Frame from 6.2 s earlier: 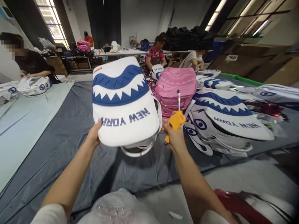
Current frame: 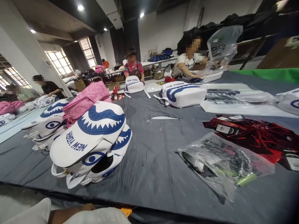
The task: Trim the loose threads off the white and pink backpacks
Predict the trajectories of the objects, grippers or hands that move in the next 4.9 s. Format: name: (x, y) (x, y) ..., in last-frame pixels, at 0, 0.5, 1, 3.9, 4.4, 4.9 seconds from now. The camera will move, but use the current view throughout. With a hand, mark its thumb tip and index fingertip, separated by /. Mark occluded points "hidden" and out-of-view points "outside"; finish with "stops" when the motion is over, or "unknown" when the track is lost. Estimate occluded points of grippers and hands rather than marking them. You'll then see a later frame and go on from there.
white shark-print backpack: (89, 138) (89, 138) (89, 138) (110, 208) (126, 210) (132, 197)
green pen-shaped tool: hidden hidden hidden hidden (160, 183) (179, 214)

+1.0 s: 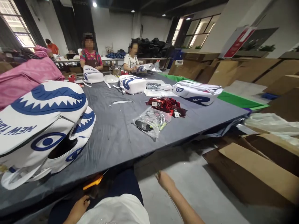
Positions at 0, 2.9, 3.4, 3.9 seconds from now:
white shark-print backpack: (40, 121) (89, 159) (102, 165) (105, 159)
green pen-shaped tool: hidden hidden (124, 135) (137, 157)
left hand: (89, 200)/(93, 200) (54, 173)/(57, 162) unknown

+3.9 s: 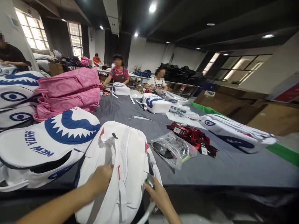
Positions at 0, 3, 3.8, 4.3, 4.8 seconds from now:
white shark-print backpack: (117, 171) (105, 163) (108, 161) (103, 171) (102, 178)
green pen-shaped tool: (149, 183) hidden hidden (147, 161) (147, 171)
left hand: (117, 176)/(120, 174) (133, 167)/(127, 159) (130, 168)/(128, 159) (130, 171)/(129, 162) (127, 165)/(127, 161)

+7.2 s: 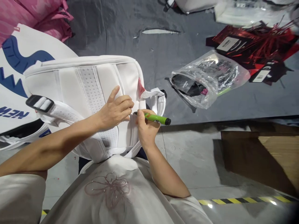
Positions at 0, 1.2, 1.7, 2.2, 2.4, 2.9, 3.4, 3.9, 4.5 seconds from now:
white shark-print backpack: (89, 106) (103, 117) (100, 116) (90, 183) (109, 176) (114, 151) (113, 144) (109, 143) (110, 139)
green pen-shaped tool: (153, 118) (147, 115) (154, 111) hidden (122, 162) (114, 152) (119, 131) (110, 113) (114, 113)
left hand: (131, 116)/(129, 114) (133, 113)/(131, 110) (130, 113)/(127, 103) (95, 130)/(75, 131) (95, 131)/(96, 132) (97, 107)/(95, 74) (102, 104)/(103, 75) (102, 100)/(104, 79) (106, 98)/(106, 80)

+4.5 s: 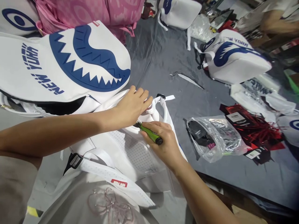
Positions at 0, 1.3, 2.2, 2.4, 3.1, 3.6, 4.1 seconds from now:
white shark-print backpack: (128, 152) (127, 152) (127, 148) (127, 148) (130, 152) (133, 160) (135, 164)
green pen-shaped tool: (150, 133) (145, 134) (148, 135) (146, 134) (146, 134) (148, 139) (143, 141)
left hand: (141, 113)/(150, 99) (141, 110)/(148, 102) (145, 118)/(152, 103) (145, 117)/(152, 102) (139, 111)/(148, 100) (122, 125)/(147, 98) (117, 118)/(143, 95)
right hand: (143, 132)/(142, 126) (138, 129)/(138, 126) (142, 130)/(140, 127) (140, 129)/(138, 127) (139, 129)/(137, 127) (137, 134)/(135, 132) (131, 139)/(128, 139)

